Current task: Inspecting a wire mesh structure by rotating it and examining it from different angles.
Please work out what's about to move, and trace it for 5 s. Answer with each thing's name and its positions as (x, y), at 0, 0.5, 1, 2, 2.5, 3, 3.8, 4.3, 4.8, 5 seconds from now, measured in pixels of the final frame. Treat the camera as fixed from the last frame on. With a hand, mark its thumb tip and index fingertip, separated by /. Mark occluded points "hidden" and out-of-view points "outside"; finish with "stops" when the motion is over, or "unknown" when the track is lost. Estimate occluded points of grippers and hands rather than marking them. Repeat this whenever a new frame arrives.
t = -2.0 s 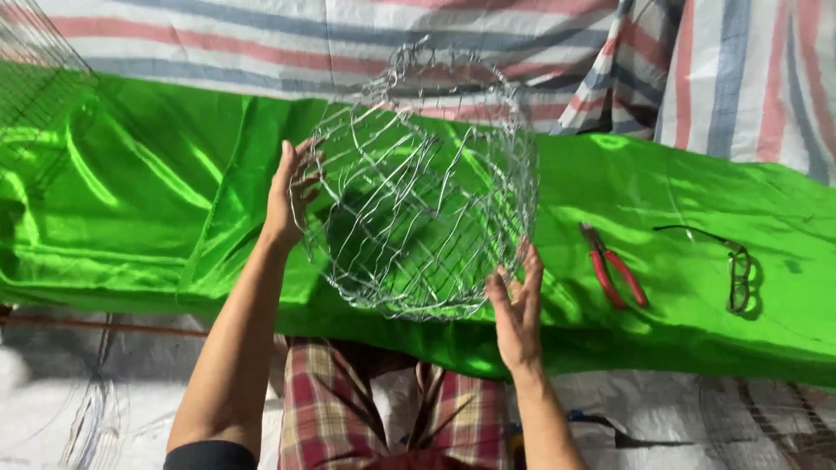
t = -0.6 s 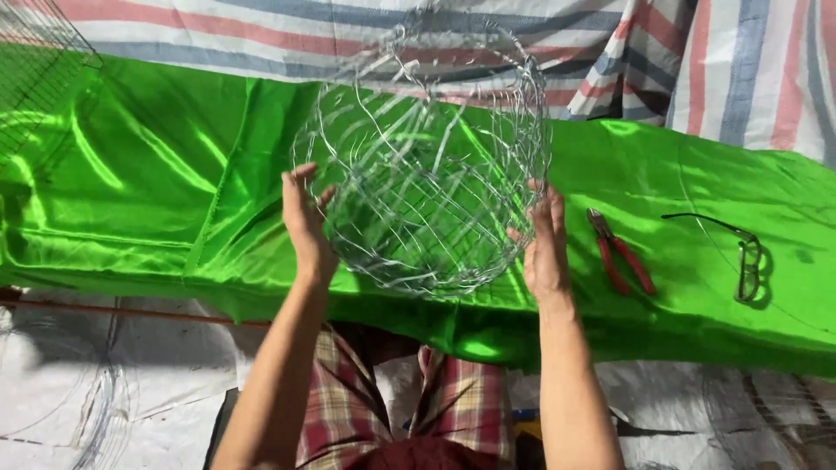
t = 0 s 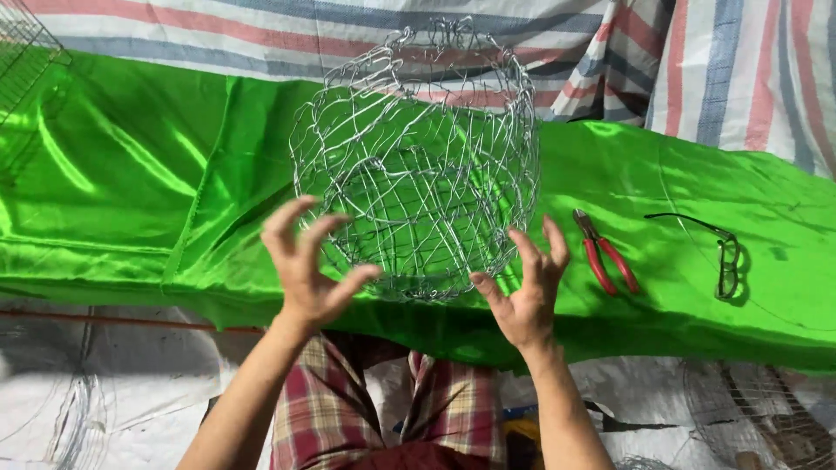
round silver wire mesh basket: (415, 162) (414, 170) (421, 153) (419, 163) (432, 161) (416, 172) (415, 181) (413, 179) (423, 173) (419, 173)
left hand: (387, 267)/(349, 213) (300, 204)/(309, 179) (291, 121)/(306, 115) (423, 283)/(404, 248) (289, 176)/(304, 156) (282, 125)/(287, 109) (284, 180)/(292, 163) (278, 123)/(283, 113) (391, 268)/(365, 253) (373, 272)/(366, 244)
right hand: (469, 273)/(512, 225) (552, 193)/(533, 177) (489, 248)/(528, 208) (496, 234)/(500, 211) (556, 174)/(543, 160) (495, 264)/(529, 218) (549, 195)/(530, 183) (503, 272)/(525, 230) (495, 269)/(496, 253) (490, 267)/(493, 251)

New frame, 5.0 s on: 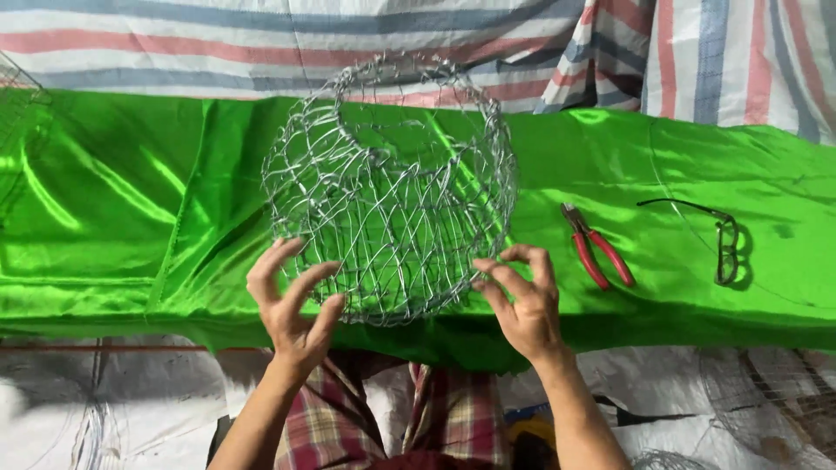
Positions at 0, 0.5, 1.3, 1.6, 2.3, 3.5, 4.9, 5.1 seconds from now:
round silver wire mesh basket: (389, 191) (390, 179) (370, 184) (379, 191) (411, 181) (383, 198) (377, 170) (377, 167)
left hand: (347, 297)/(340, 267) (245, 155)/(262, 138) (409, 295)/(383, 281) (410, 279)/(384, 286) (276, 186)/(296, 174) (274, 280)/(251, 252) (407, 281)/(366, 252) (404, 280)/(367, 255)
right hand: (474, 280)/(475, 263) (517, 239)/(514, 203) (439, 276)/(457, 251) (441, 270)/(466, 261) (527, 256)/(533, 210) (502, 275)/(522, 247) (443, 275)/(459, 245) (441, 269)/(458, 244)

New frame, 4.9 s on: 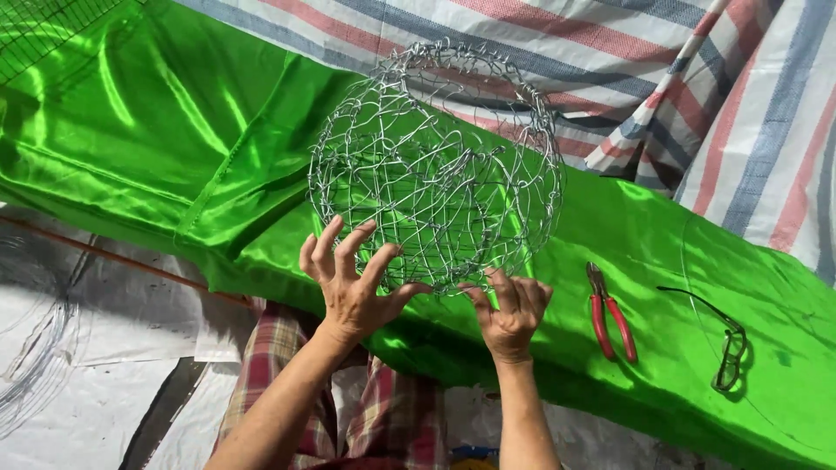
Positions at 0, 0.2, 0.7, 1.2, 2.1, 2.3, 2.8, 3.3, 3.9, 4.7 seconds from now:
left hand: (431, 285)/(401, 245) (428, 284)/(400, 248) (317, 140)/(324, 122) (397, 281)/(361, 224) (437, 301)/(400, 267) (437, 297)/(404, 264) (436, 301)/(400, 263) (435, 305)/(397, 260) (434, 298)/(392, 255) (436, 292)/(395, 254)
right hand: (462, 290)/(487, 266) (462, 284)/(486, 264) (566, 221)/(549, 204) (466, 305)/(537, 267) (472, 290)/(492, 268) (469, 288)/(492, 265) (464, 288)/(493, 257) (488, 297)/(511, 284) (498, 279)/(479, 280) (476, 286)/(488, 268)

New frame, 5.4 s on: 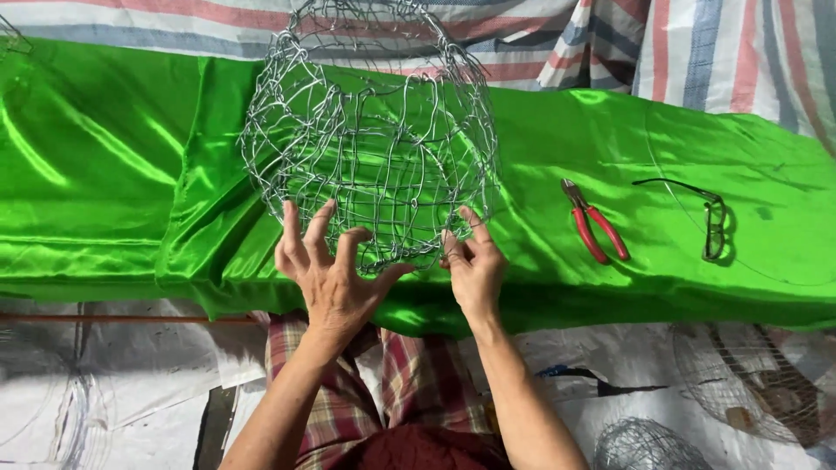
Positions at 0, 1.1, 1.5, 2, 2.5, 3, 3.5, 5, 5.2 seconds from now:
round silver wire mesh basket: (371, 138) (386, 129) (382, 133) (383, 134) (393, 145) (376, 114) (372, 128) (379, 135) (378, 133)
left hand: (412, 264)/(369, 238) (419, 260)/(370, 239) (418, 262)/(370, 237) (413, 266)/(369, 233) (278, 153)/(270, 122) (240, 67)/(255, 48) (418, 281)/(405, 255) (385, 198)/(314, 137) (423, 233)/(373, 166)
right hand: (446, 239)/(463, 211) (480, 230)/(488, 229) (474, 236)/(464, 237) (499, 230)/(484, 229) (548, 174)/(511, 151) (502, 205)/(477, 179) (450, 240)/(462, 214) (500, 150)/(488, 124) (471, 206)/(486, 170)

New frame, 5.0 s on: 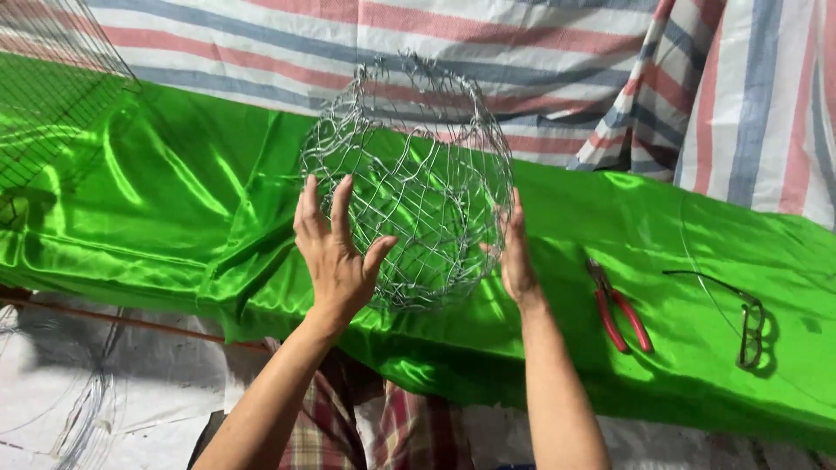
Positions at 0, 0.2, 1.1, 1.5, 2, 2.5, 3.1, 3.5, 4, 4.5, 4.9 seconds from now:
round silver wire mesh basket: (408, 183) (406, 181) (408, 180) (407, 182) (414, 192) (420, 198) (412, 188) (421, 193) (424, 188) (431, 184) (414, 189)
left hand: (402, 239)/(349, 178) (433, 276)/(395, 209) (423, 268)/(430, 246) (436, 285)/(435, 231) (447, 294)/(443, 241) (417, 36)/(386, 1) (454, 82)/(423, 50) (403, 88)/(407, 67) (413, 84)/(418, 82) (435, 112)/(432, 74) (379, 73)/(375, 56)
right hand: (518, 210)/(514, 184) (483, 259)/(505, 227) (446, 275)/(470, 288) (475, 264)/(472, 267) (490, 253)/(494, 253) (525, 208)/(524, 180) (509, 139)/(521, 113) (412, 133)/(417, 155) (402, 120)/(407, 148) (422, 132)/(423, 142) (375, 94)/(389, 93)

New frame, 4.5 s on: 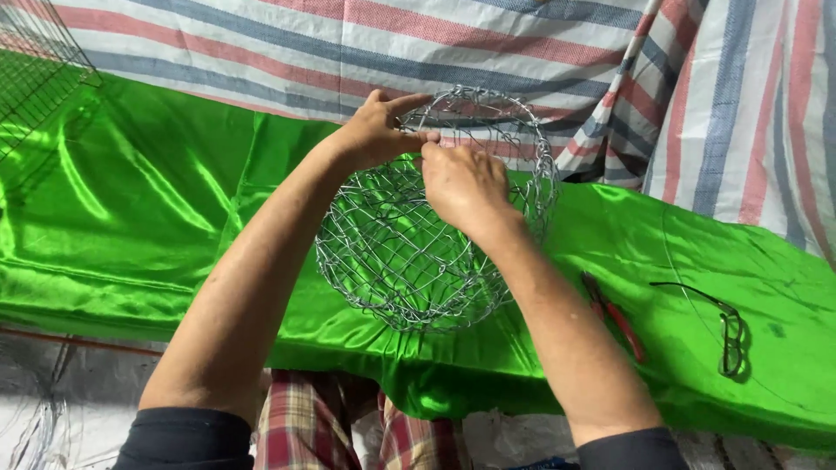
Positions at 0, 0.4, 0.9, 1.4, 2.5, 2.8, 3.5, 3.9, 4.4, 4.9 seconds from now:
round silver wire mesh basket: (436, 211) (427, 223) (427, 215) (435, 244) (440, 249) (444, 248) (449, 287) (429, 277) (441, 274) (451, 269)
left hand: (439, 138)/(432, 97) (386, 101)/(375, 80) (327, 190)/(328, 184) (288, 291)/(245, 258) (163, 373)/(148, 375) (246, 273)/(209, 263) (280, 179)/(250, 156) (234, 136)/(220, 136) (510, 106)/(512, 93) (505, 175)/(466, 108)
right hand: (429, 161)/(427, 169) (398, 135)/(408, 130) (546, 221)/(527, 212) (541, 288)/(561, 249) (488, 155)/(518, 173) (460, 190)/(492, 202) (568, 307)/(573, 284) (559, 316)/(570, 295) (577, 293)/(550, 267) (564, 303)/(563, 252)

